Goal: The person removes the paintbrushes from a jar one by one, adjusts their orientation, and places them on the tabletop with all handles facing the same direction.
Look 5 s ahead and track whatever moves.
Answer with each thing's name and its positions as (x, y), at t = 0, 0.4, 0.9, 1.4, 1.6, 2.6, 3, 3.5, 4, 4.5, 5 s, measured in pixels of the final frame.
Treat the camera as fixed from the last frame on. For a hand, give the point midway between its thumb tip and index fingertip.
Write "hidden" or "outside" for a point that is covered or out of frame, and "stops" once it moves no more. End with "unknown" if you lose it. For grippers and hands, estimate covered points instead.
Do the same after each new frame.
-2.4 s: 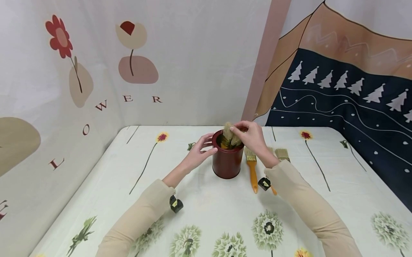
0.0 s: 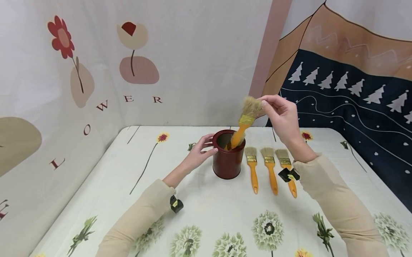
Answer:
orange-handled paintbrush: (245, 124) (256, 118) (270, 116) (277, 125) (278, 128) (301, 148) (306, 155) (306, 161) (305, 167) (306, 169) (305, 170)
right hand: (255, 101) (270, 94) (284, 92) (286, 100) (286, 103) (300, 123) (302, 129) (302, 136) (300, 145) stops

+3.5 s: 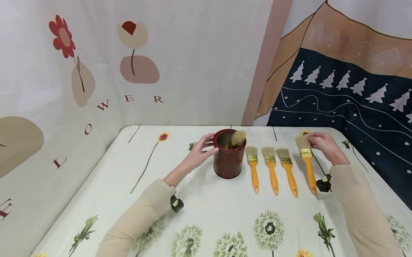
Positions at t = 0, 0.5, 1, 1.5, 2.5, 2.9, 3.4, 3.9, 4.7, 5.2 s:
orange-handled paintbrush: (307, 161) (306, 166) stops
right hand: (303, 135) (301, 144) (301, 147) (301, 145) (273, 137) (257, 134) (244, 131) (238, 133) (238, 134) (240, 129)

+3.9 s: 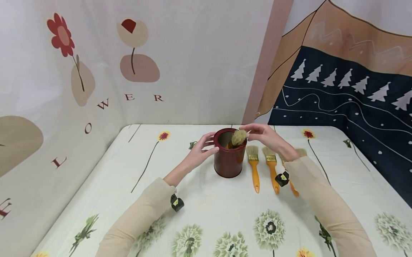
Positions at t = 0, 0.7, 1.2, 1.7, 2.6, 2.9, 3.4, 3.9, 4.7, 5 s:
orange-handled paintbrush: (238, 138) (239, 139) (241, 136) (244, 134) (255, 122) (261, 118) (276, 117) (287, 125) (310, 142) (317, 147)
right hand: (239, 132) (239, 134) (240, 128) (245, 121) (266, 102) (275, 97) (292, 94) (294, 103) (304, 115) (308, 121)

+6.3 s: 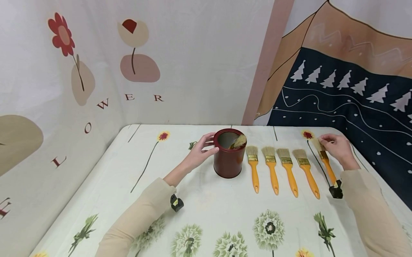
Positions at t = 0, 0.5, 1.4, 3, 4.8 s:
orange-handled paintbrush: (325, 161) (326, 163) (324, 170) stops
right hand: (316, 138) (316, 142) (314, 150) (269, 144) (245, 141)

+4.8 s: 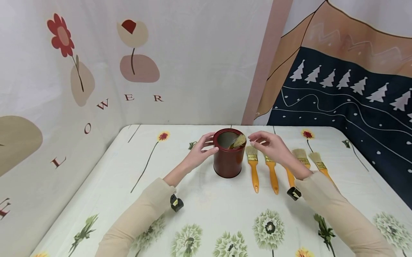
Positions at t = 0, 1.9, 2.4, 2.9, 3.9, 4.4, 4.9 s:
orange-handled paintbrush: (239, 142) (239, 141) (243, 136) (250, 130) (272, 119) (279, 124) (286, 132)
right hand: (245, 141) (239, 136) (247, 126) (259, 116) (288, 103) (290, 108) (291, 112)

